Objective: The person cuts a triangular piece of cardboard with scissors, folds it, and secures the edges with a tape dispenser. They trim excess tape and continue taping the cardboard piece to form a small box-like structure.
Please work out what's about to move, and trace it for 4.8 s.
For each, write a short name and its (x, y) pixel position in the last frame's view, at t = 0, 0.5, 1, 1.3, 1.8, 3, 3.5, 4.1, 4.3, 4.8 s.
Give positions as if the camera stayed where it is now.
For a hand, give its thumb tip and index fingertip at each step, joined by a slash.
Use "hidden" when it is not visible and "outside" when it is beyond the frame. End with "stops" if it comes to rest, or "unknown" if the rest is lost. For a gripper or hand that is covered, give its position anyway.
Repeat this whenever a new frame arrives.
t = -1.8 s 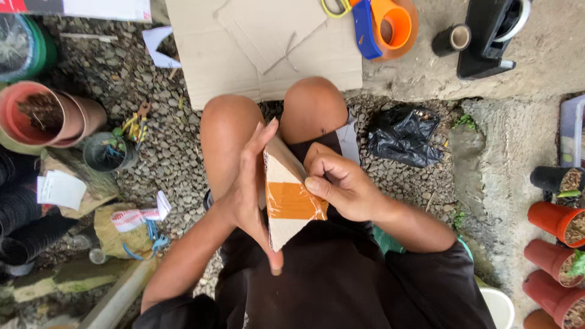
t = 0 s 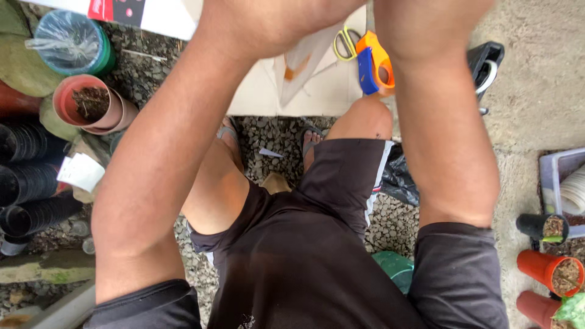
yellow-handled scissors: (346, 40) (346, 40) (346, 40) (346, 40) (346, 40) hidden hidden (337, 19) (338, 15) outside

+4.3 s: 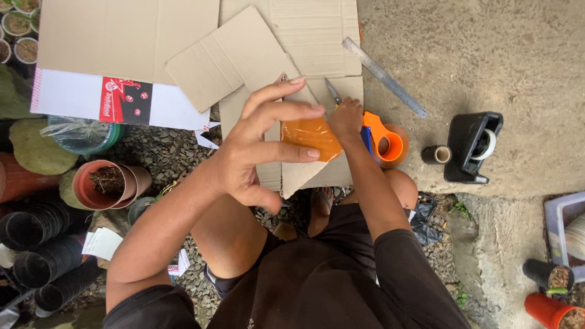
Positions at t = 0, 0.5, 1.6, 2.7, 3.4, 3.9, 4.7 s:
triangular cardboard box with brown tape: (306, 142) (290, 130) (285, 194) (288, 207) (289, 205) (290, 205) (293, 202)
yellow-handled scissors: (336, 97) (344, 80) (345, 253) (345, 287) (343, 279) stops
left hand: (289, 212)/(316, 157) (290, 157)/(314, 135) (275, 239)/(278, 225) (280, 270)/(277, 272) (282, 275)/(281, 273) (283, 273)/(283, 271) (286, 273)/(286, 271)
right hand: (326, 99)/(343, 93) (332, 83)/(329, 86) (341, 293)/(356, 246) (355, 306)/(360, 282) (353, 293)/(359, 273) (355, 295)/(355, 273) (352, 292)/(359, 279)

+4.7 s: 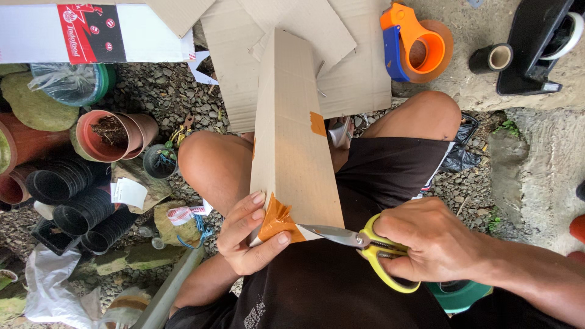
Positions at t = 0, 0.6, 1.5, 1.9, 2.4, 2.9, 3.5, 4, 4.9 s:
triangular cardboard box with brown tape: (292, 146) (257, 118) (252, 37) (254, 38) (265, 30) (272, 1) (284, 58) (265, 13) (273, 56)
yellow-handled scissors: (367, 242) (374, 4) outside stops
left hand: (291, 234)/(287, 235) (254, 154)/(230, 120) (239, 77)/(201, 23) (232, 73)/(205, 40) (232, 59)/(206, 38) (254, 39)/(211, 7) (251, 85)/(223, 59) (231, 9)/outside (243, 101)/(237, 27)
right hand: (375, 254)/(384, 241) (362, 11)/(376, 5) (328, 98)/(275, 2) (322, 52)/outside (289, 78)/(292, 31) (295, 54)/outside (367, 51)/outside (300, 64)/outside (278, 145)/(281, 60)

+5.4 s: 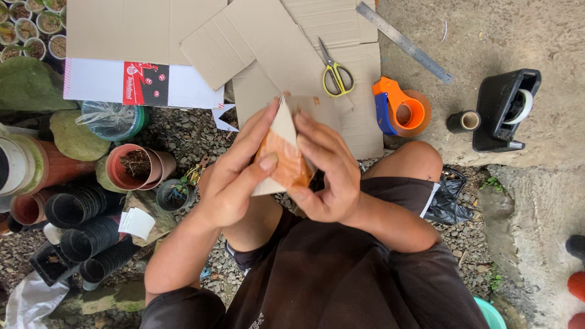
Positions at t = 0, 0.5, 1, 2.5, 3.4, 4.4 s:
triangular cardboard box with brown tape: (288, 146) (310, 94) (300, 92) (318, 69) stops
orange and blue tape dispenser: (400, 108) (400, 108) (400, 108) (400, 108) (402, 103) (387, 230)
left hand: (273, 160)/(277, 106) (300, 100)/(307, 44) (299, 131)/(275, 62) (316, 142)/(269, 67) (306, 212)/(299, 178) (337, 221)/(340, 214)
right hand: (294, 185)/(305, 137) (329, 131)/(336, 75) (313, 127)/(325, 74) (346, 130)/(350, 58) (372, 103)/(406, 97) (389, 266)/(406, 216)

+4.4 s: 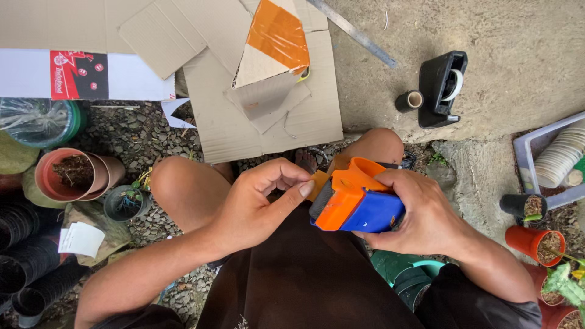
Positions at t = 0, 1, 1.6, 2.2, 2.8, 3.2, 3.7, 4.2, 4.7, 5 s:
triangular cardboard box with brown tape: (272, 50) (272, 50) (272, 50) (272, 50) (287, 78) (287, 67) (286, 56) (284, 57) (279, 33) (273, 31)
orange and blue tape dispenser: (356, 199) (348, 111) (331, 97) (335, 97) (328, 85) (334, 106) (328, 102) (324, 90) (352, 114) (343, 55)
left hand: (310, 190)/(311, 184) (226, 7)/(215, 26) (234, 18)/(232, 35) (182, 36)/outside (330, 5)/(312, 23) (317, 15)/(293, 29) (285, 70)/(303, 15) (284, 69)/outside (264, 44)/outside (270, 48)/outside
right hand: (362, 231)/(373, 180) (342, 163)/(374, 112) (328, 147)/(360, 103) (329, 145)/(360, 101) (323, 135)/(355, 49) (337, 155)/(350, 63) (319, 150)/(329, 65) (331, 136)/(345, 68) (331, 108)/(350, 110) (330, 55)/(358, 45)

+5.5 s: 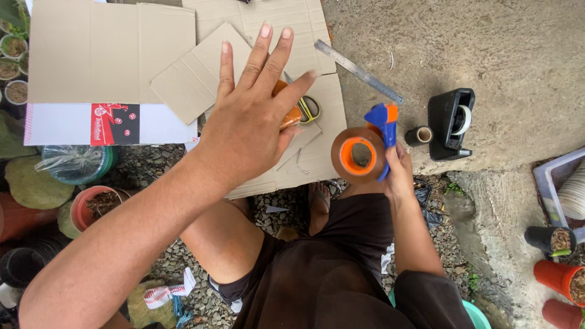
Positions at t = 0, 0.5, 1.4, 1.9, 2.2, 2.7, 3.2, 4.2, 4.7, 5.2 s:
triangular cardboard box with brown tape: (287, 110) (282, 106) (282, 106) (282, 106) (282, 106) (282, 106) (282, 106) (289, 118) (289, 123) (278, 137)
orange and blue tape dispenser: (367, 146) (368, 179) (354, 214) (340, 231) (323, 228) (308, 192) (304, 179) (304, 181) (314, 197) (350, 217)
left hand: (303, 132)/(315, 74) (292, 127)/(308, 70) (304, 238)/(310, 197) (302, 233)/(306, 228) (273, 207)/(271, 206) (235, 149)/(229, 160) (242, 130)/(240, 147) (302, 86)/(311, 106) (315, 103)/(309, 109) (307, 105)/(301, 109)
right hand: (386, 139)/(378, 127) (375, 193)/(381, 161) (351, 240)/(379, 196) (341, 250)/(361, 212) (322, 251)/(339, 200) (308, 228)/(327, 169) (304, 216)/(327, 168) (306, 219)/(319, 149) (315, 234)/(326, 153) (310, 221)/(320, 173)

